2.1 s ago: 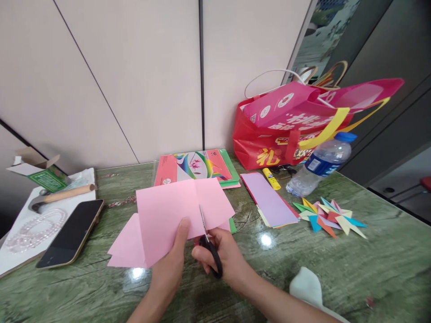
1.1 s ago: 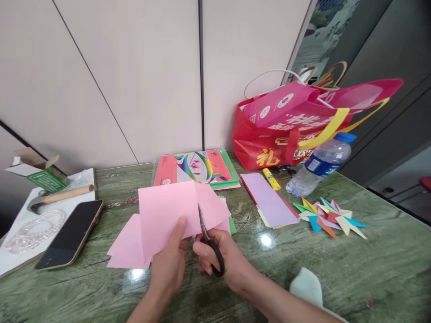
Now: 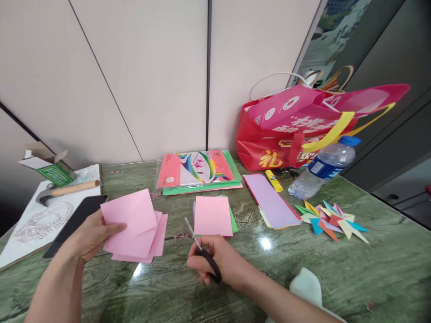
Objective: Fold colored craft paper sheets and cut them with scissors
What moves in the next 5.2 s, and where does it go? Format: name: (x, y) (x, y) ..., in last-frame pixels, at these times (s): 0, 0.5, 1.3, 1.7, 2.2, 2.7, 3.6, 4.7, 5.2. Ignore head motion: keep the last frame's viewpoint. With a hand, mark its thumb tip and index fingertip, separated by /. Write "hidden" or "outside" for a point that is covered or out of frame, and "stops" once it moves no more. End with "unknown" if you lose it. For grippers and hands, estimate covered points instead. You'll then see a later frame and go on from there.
black-handled scissors: (201, 252) (215, 233) (229, 231) (227, 235) (225, 236) (227, 235) (234, 217) (214, 235) (198, 258)
creased pink paper sheet: (131, 220) (131, 240) (120, 244) stops
creased pink paper sheet: (213, 216) (209, 212) (204, 209) (195, 213) (195, 215) (185, 214) (198, 202) (170, 196) (174, 197)
left hand: (132, 222)/(128, 210) (139, 216)/(122, 200) (192, 220)/(186, 202) (191, 212)/(178, 192) (172, 202)/(178, 206) (175, 206)/(179, 199) (165, 219)/(188, 199) (173, 204)/(172, 193) (178, 204)/(180, 194)
right hand: (186, 263)/(192, 261) (215, 233)/(207, 225) (231, 222)/(221, 222) (215, 226)/(219, 223) (217, 227)/(218, 227) (208, 233)/(222, 215) (218, 213)/(221, 199) (197, 246)/(202, 225) (186, 277)/(185, 263)

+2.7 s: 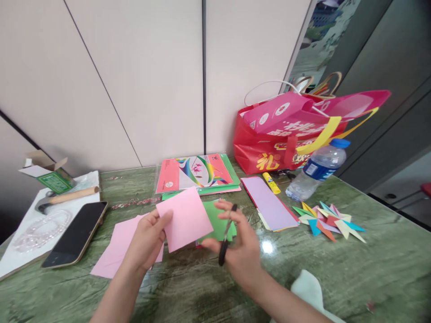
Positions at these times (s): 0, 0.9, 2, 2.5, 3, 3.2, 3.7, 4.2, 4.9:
black-handled scissors: (226, 238) (233, 221) (213, 239) (198, 262) (202, 258) stops
creased pink paper sheet: (185, 218) (197, 206) (170, 200) (174, 202) (179, 206) (179, 206) (178, 208) stops
left hand: (175, 211)/(179, 204) (165, 223)/(188, 203) (173, 209)/(172, 198) (178, 209)/(180, 198) (188, 214)/(193, 209) (188, 216)/(195, 212) (187, 216)/(193, 213) stops
right hand: (207, 237)/(220, 218) (217, 217)/(220, 203) (197, 249)/(202, 229) (186, 281)/(185, 268) (189, 275)/(188, 266) (190, 267)/(190, 262) (191, 271)/(189, 258) stops

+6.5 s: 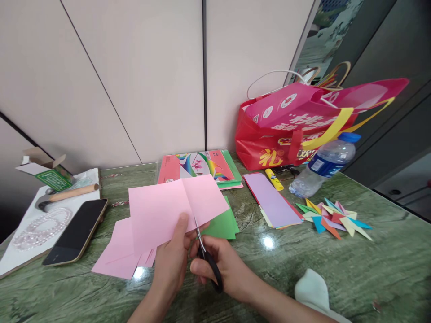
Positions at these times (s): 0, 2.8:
black-handled scissors: (205, 253) (202, 243)
right hand: (190, 267)/(195, 263) (188, 249)/(192, 246)

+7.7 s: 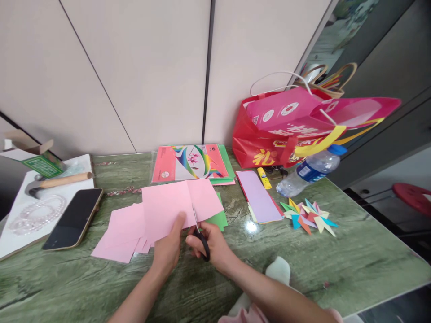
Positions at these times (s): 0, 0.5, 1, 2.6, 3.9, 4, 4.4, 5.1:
black-handled scissors: (200, 236) (201, 235) (212, 224) (214, 223) (198, 239) stops
creased pink paper sheet: hidden hidden (154, 192) (185, 198) (178, 201) stops
right hand: (186, 239)/(191, 237) (188, 238)/(191, 239) (198, 224)/(203, 218) (208, 212)/(209, 213) (186, 254)/(186, 240) (187, 253)/(186, 240) (186, 256)/(186, 240) (188, 252)/(186, 239)

